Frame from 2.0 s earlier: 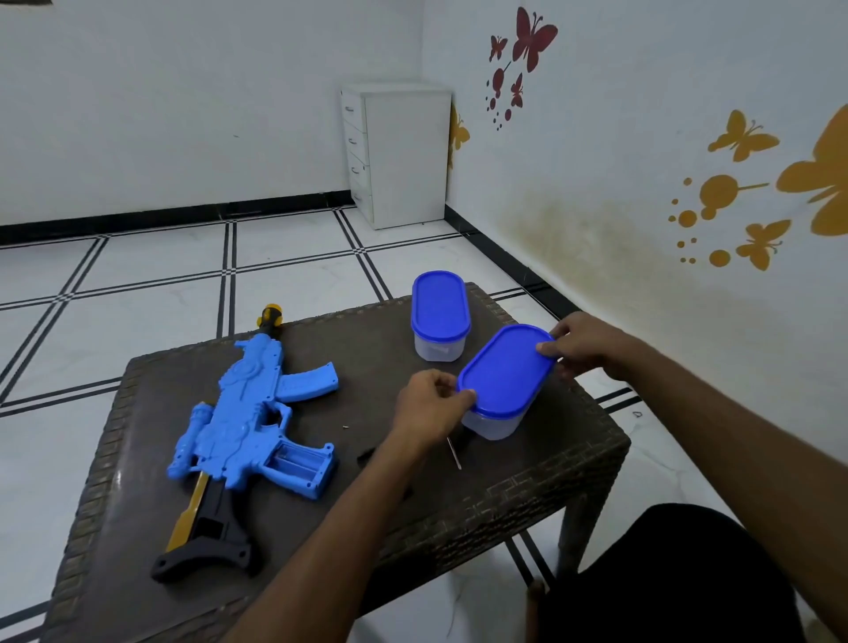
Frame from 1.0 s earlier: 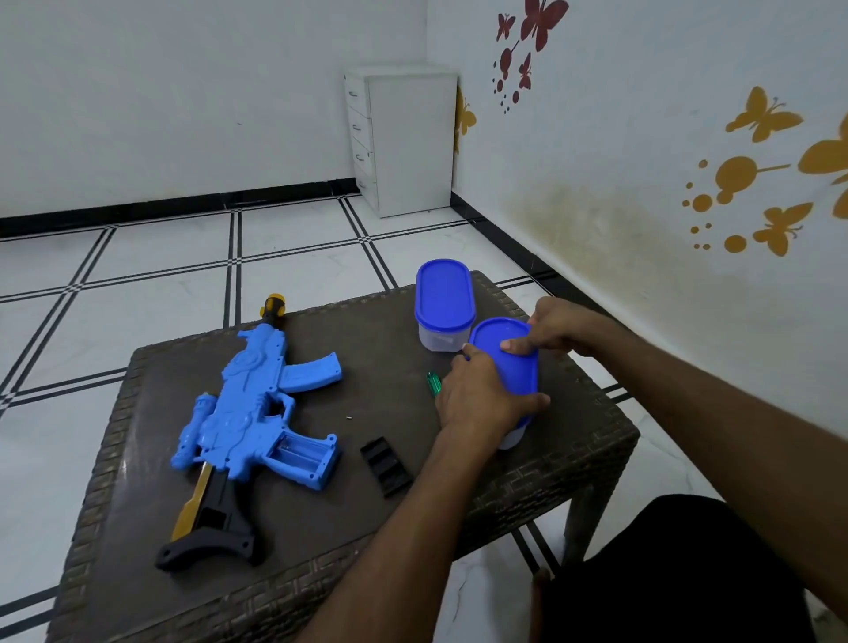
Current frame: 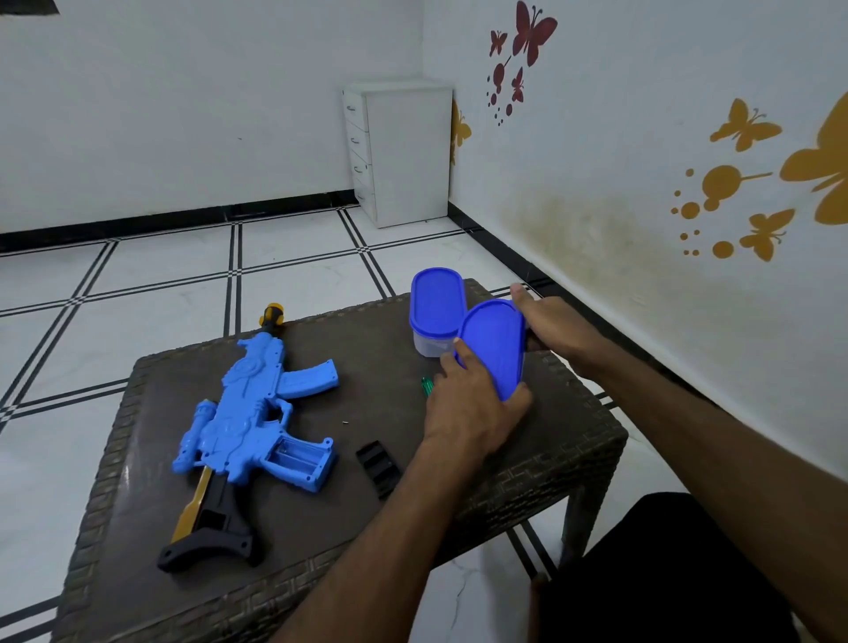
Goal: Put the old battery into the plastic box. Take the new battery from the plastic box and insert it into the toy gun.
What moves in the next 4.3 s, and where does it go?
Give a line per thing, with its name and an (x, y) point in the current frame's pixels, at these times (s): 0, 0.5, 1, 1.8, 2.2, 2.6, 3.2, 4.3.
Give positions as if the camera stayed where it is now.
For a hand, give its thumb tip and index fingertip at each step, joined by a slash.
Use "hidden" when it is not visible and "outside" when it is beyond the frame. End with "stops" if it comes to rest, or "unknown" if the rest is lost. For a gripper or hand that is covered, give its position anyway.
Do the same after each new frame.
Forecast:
clear oval plastic box: (498, 387) (491, 393) (542, 382) (513, 390) (496, 389) (485, 396) stops
blue oval lid: (490, 346) (451, 358) (454, 372) (491, 420) stops
gold AA battery: hidden (466, 382) (517, 367) (519, 379) (495, 379) (486, 379) (474, 381) (306, 446)
gold AA battery: hidden (476, 378) (524, 364) (525, 376) (507, 374) hidden hidden hidden
gold AA battery: hidden (479, 400) (528, 385) (536, 407) (490, 408) (490, 408) hidden hidden
left hand: (529, 382)/(462, 335) (453, 334)/(462, 364) (427, 373)/(441, 377) (454, 340)/(481, 378) (441, 343)/(472, 382) (383, 357)/(393, 363) (280, 419)/(286, 412) (274, 437)/(270, 415)
right hand: (514, 282)/(511, 329) (512, 356)/(528, 339) (571, 355)/(565, 359) (538, 359)/(527, 357) (520, 344)/(525, 331) (483, 373)/(485, 358) (473, 380)/(482, 364) (315, 447)/(312, 438)

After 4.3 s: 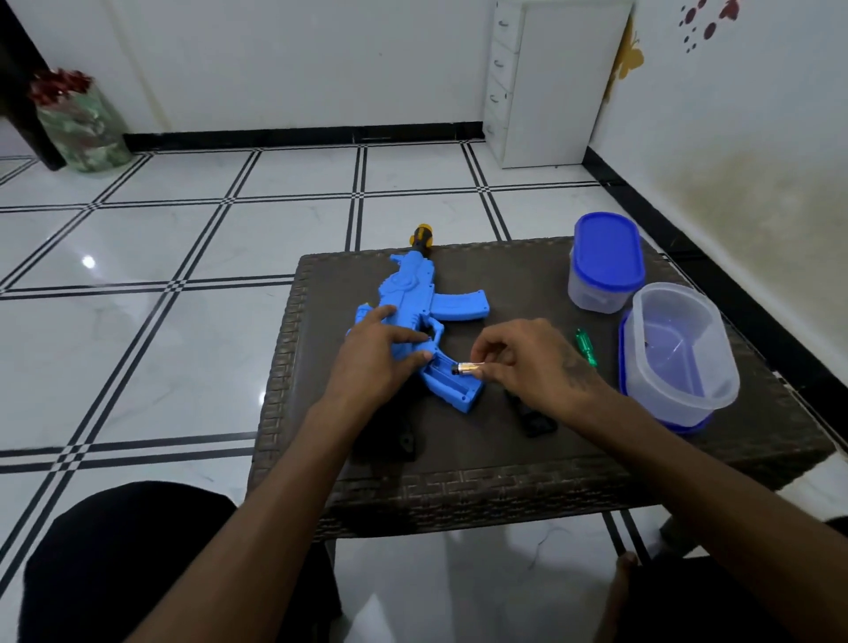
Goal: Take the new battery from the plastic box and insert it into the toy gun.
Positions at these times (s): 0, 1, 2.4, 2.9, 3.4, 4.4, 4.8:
gold AA battery: (468, 367) (450, 373) stops
gold AA battery: hidden hidden (648, 339) (551, 317) (462, 379) (448, 378) (451, 379)
left hand: (432, 352)/(426, 331) (428, 352)/(426, 330) (624, 379)/(639, 348) (443, 337)/(451, 321) (409, 357)/(410, 331) stops
right hand: (474, 371)/(472, 362) (461, 383)/(460, 351) (652, 351)/(645, 328) (551, 331)/(535, 305) (456, 387)/(468, 371) (440, 374)/(426, 340) (430, 366)/(418, 331)

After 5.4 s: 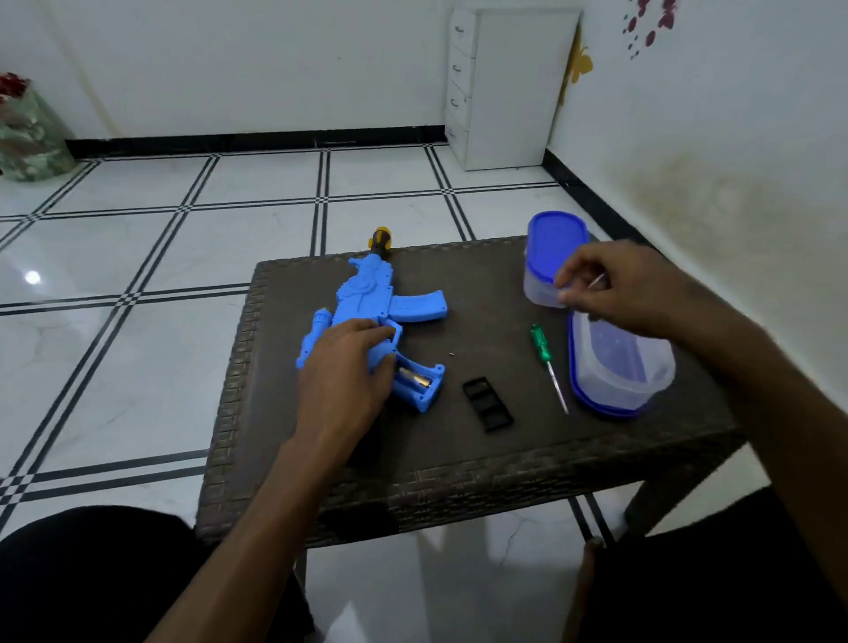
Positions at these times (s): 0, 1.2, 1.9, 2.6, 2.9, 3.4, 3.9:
clear oval plastic box: (620, 358) (620, 358) (620, 358) (620, 358) (620, 358) (620, 358) (622, 340)
gold AA battery: hidden (605, 303) (398, 355) (401, 373) (403, 380) stops
left hand: (390, 354)/(392, 326) (551, 361)/(554, 330) (365, 363)/(361, 329) (368, 362)/(362, 327) (370, 361)/(363, 326) (471, 349)/(471, 333) (592, 340)/(572, 358)
right hand: (561, 296)/(558, 289) (606, 315)/(604, 299) (402, 359)/(397, 342) (416, 379)/(386, 380) (419, 379)/(386, 366) (626, 305)/(616, 283) (638, 360)/(633, 354)

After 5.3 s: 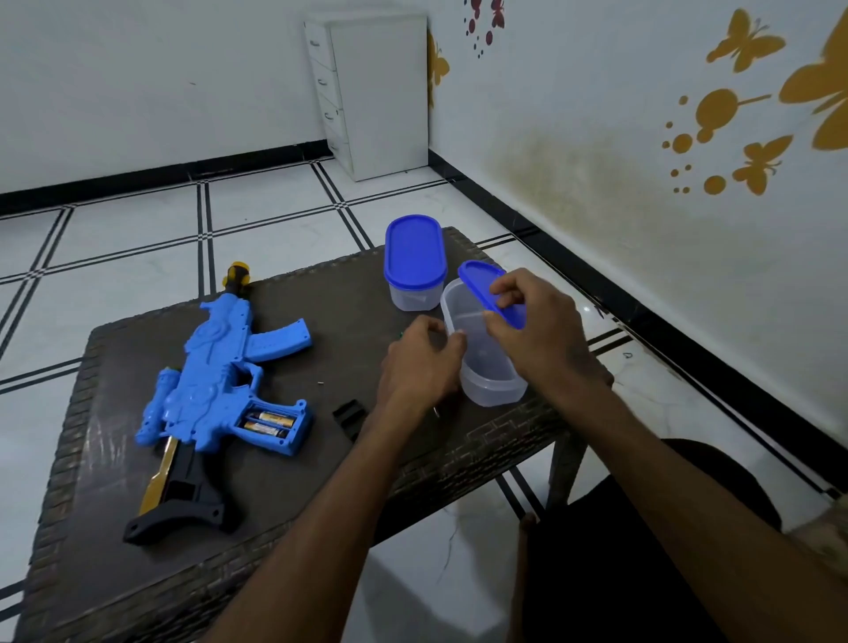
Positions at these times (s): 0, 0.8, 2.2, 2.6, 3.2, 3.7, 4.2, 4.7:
clear oval plastic box: (482, 351) (493, 362) (489, 364) (491, 365) (490, 365) (488, 366) (492, 343) (498, 325)
blue oval lid: (490, 289) (488, 313) (489, 330) (490, 331) (490, 329) (490, 331) (493, 309) (497, 292)
left hand: (467, 328)/(455, 333) (458, 330)/(445, 294) (470, 338)/(466, 332) (470, 337)/(466, 330) (485, 352)/(464, 371) (493, 363)/(481, 386) (493, 341)/(485, 366) (430, 352)/(437, 347)
right hand: (487, 316)/(494, 293) (478, 328)/(499, 274) (455, 273)/(469, 282) (459, 284)/(466, 286) (519, 324)/(523, 347) (508, 339)/(532, 378) (518, 318)/(525, 350) (523, 299)/(534, 336)

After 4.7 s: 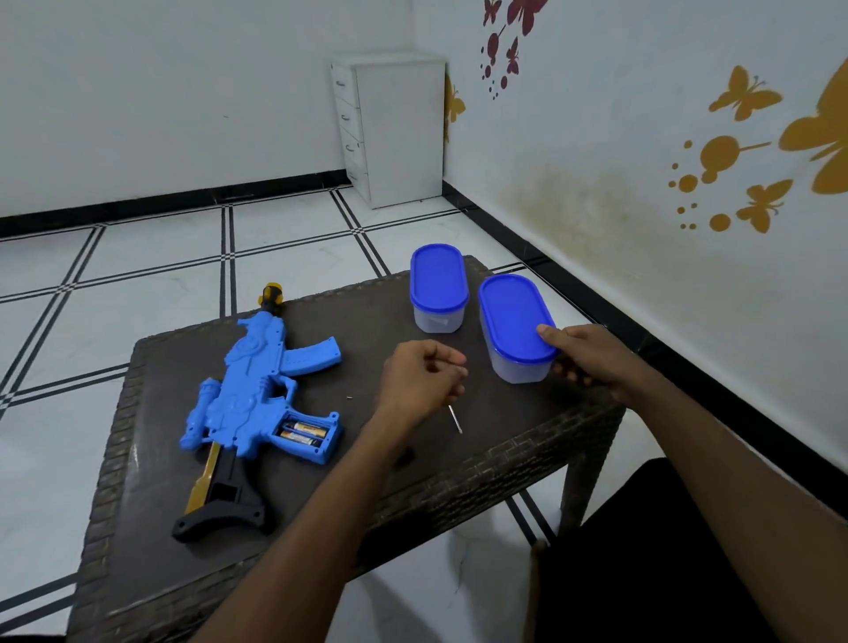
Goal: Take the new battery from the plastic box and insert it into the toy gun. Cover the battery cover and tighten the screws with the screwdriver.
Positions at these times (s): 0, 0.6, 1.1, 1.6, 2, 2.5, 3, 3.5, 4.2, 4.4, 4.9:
black battery cover: (403, 457) (403, 457) (362, 440) (363, 422) (373, 424) (323, 442) (322, 442) (327, 441) (314, 440) stops
left hand: (455, 370)/(462, 366) (380, 392)/(388, 387) (282, 446)/(282, 413) (295, 446)/(279, 397) (302, 452)/(286, 408) stops
right hand: (541, 324)/(551, 359) (455, 381)/(477, 402) (357, 453)/(370, 415) (381, 419)/(369, 385) (381, 437)/(374, 397) (343, 463)/(329, 437) (342, 460)/(324, 432) (345, 467)/(330, 437) (344, 459)/(318, 429) stops

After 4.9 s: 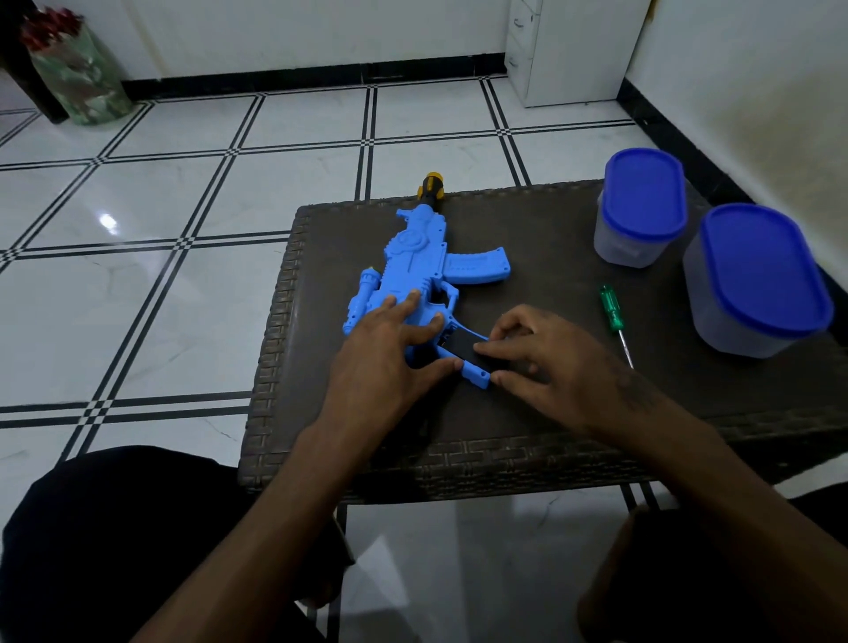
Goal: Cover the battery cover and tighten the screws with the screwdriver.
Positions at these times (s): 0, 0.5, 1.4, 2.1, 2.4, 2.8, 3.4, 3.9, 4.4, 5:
tiny metal screw: (504, 315) (504, 315) (504, 315) (504, 315) (504, 315) (504, 315) (501, 317) (511, 306) (504, 345) (494, 361)
left hand: (460, 361)/(446, 312) (460, 360)/(447, 311) (463, 355)/(448, 309) (482, 376)/(449, 312) (505, 383)/(440, 301) (497, 372)/(439, 301) stops
right hand: (495, 378)/(472, 345) (485, 374)/(461, 336) (495, 371)/(476, 331) (500, 368)/(481, 330) (528, 345)/(496, 321) (515, 307)/(507, 297) (503, 307)/(499, 311) (514, 300)/(504, 283) (511, 346)/(501, 333) (498, 362)/(489, 353)

